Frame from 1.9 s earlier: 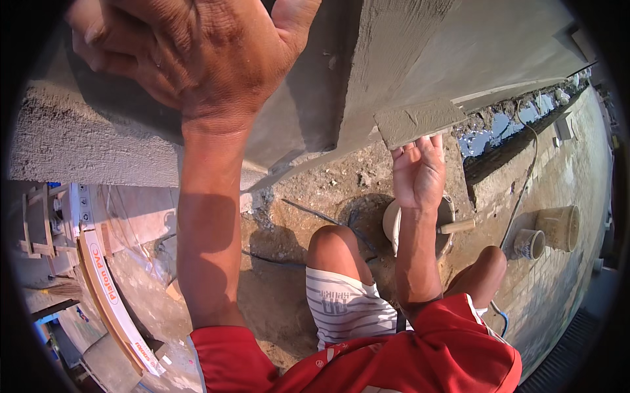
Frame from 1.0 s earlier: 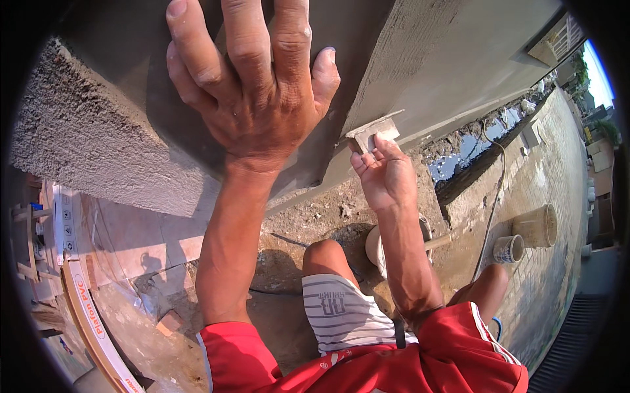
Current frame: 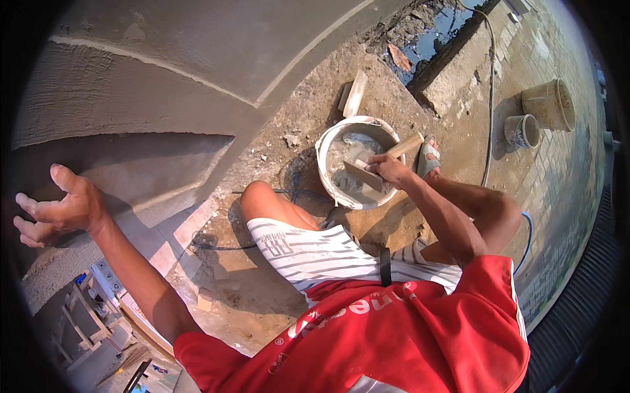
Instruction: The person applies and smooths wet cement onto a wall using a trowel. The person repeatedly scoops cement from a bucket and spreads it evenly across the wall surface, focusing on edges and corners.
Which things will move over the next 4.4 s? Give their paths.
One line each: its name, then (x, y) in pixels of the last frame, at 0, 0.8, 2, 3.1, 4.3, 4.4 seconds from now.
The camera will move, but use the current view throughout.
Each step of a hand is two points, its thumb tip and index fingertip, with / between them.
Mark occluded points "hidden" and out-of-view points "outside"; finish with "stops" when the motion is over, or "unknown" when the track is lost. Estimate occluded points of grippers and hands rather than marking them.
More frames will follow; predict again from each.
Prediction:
small rectangular plastering trowel: (364, 175) (345, 180) (318, 167) (246, 142) (278, 140) (277, 142)
left hand: (55, 159)/(27, 188) (52, 172)/(22, 199) stops
right hand: (366, 169)/(362, 167) (349, 174)/(346, 171) (327, 163)/(304, 155) (243, 147)/(250, 140) (281, 144)/(282, 133) (280, 145)/(281, 136)

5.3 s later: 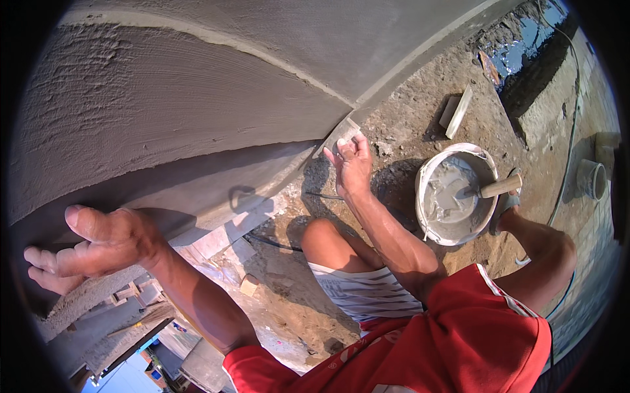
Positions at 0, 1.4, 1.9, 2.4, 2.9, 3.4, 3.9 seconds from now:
small rectangular plastering trowel: (341, 135) (315, 135) (366, 141) (366, 128) (371, 113) (379, 129) (375, 117)
right hand: (340, 141)/(348, 130) (318, 142)/(327, 121) (371, 144)/(374, 133) (370, 132)/(374, 122) (374, 116)/(379, 108) (383, 133)/(385, 123) (375, 120)/(378, 110)

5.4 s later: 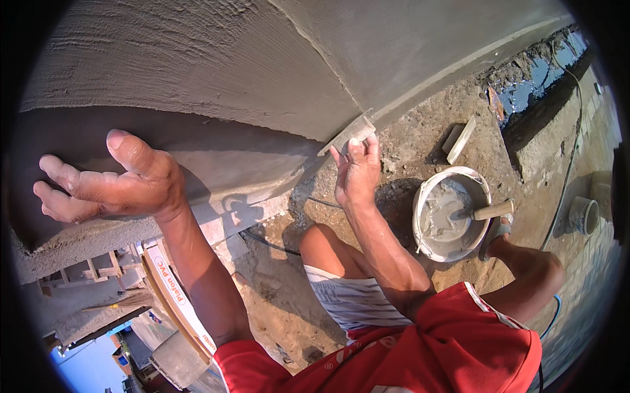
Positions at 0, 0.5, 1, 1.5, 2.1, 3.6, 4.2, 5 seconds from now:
small rectangular plastering trowel: (350, 134) (374, 147) (356, 152) (346, 127) (379, 145) (360, 114) (406, 49) (335, 115)
left hand: (118, 124)/(52, 152) (120, 122)/(60, 146) (119, 124)/(55, 144) (135, 109)/(65, 124) (110, 112)/(48, 131) (129, 109)/(62, 117) (121, 123)/(66, 116) (120, 114)/(67, 104)
right hand: (352, 141)/(362, 127) (378, 154)/(383, 141) (359, 156)/(361, 144) (349, 138)/(358, 119) (381, 152)/(381, 141) (364, 120)/(363, 114) (466, 79)/(411, 18) (358, 125)/(325, 125)

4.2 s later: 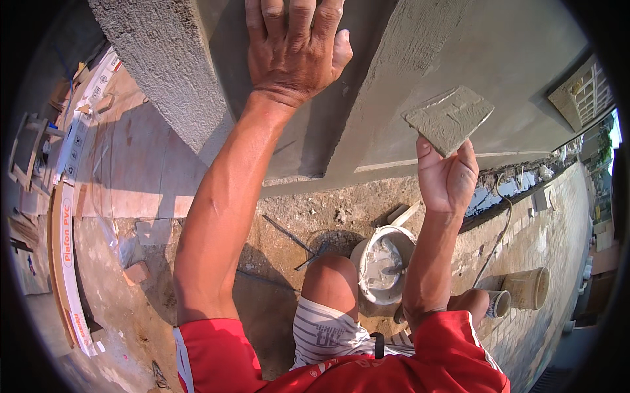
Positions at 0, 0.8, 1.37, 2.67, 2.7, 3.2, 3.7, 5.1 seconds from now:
small rectangular plastering trowel: (448, 119) (359, 145) (379, 101) (345, 192) (350, 188) (419, 26) (441, 8) (345, 188)
left hand: (339, 33)/outside (346, 31)/outside (341, 26)/outside (329, 32)/outside (327, 32)/outside (322, 35)/outside (312, 34)/outside (313, 31)/outside
right hand: (465, 135)/(454, 110) (365, 160)/(353, 146) (388, 117)/(376, 97) (356, 195)/(350, 180) (359, 192)/(354, 176) (437, 50)/(434, 17) (456, 27)/outside (357, 197)/(347, 185)

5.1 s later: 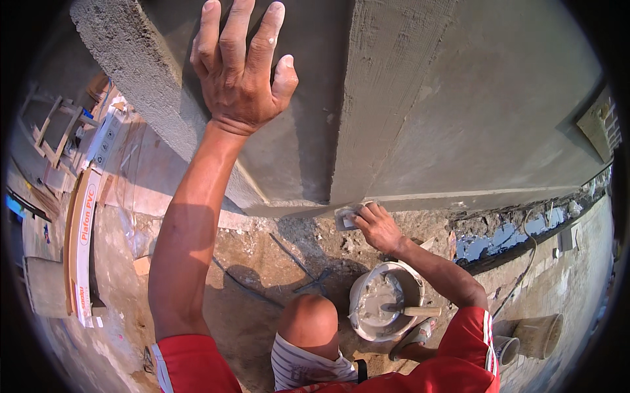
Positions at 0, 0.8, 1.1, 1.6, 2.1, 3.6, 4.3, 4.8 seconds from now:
small rectangular plastering trowel: (350, 217) (361, 163) (357, 169) (361, 181) (383, 155) (380, 84) (376, 87) (414, 12)
left hand: (286, 55)/(283, 7) (289, 55)/(286, 7) (283, 54)/(266, 7) (287, 51)/(268, 1) (284, 51)/outside (283, 62)/(284, 14) stops
right hand: (362, 228)/(352, 214) (353, 177)/(365, 171) (374, 187)/(370, 163) (371, 194)/(357, 181) (399, 169)/(393, 147) (397, 106)/(376, 84) (395, 112)/(372, 81) (440, 37)/outside

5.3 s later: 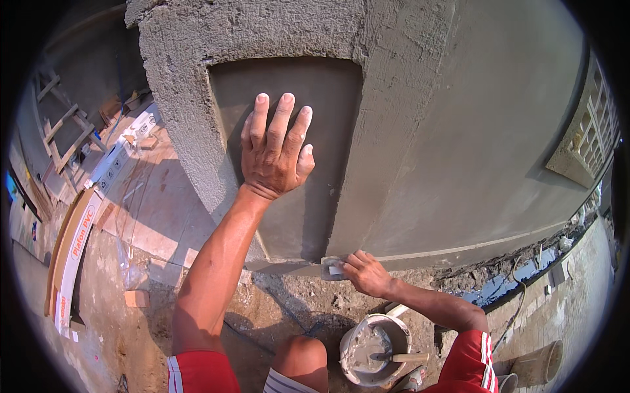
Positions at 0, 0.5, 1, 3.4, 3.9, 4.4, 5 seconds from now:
small rectangular plastering trowel: (336, 268) (415, 5) (414, 64) (353, 369) (348, 360) (348, 350) (350, 343)
right hand: (350, 274)/(340, 263) (441, 20)/outside (431, 83)/(427, 51) (363, 366)/(360, 366) (357, 360)/(352, 359) (354, 352)/(351, 350) (355, 348)/(353, 345)

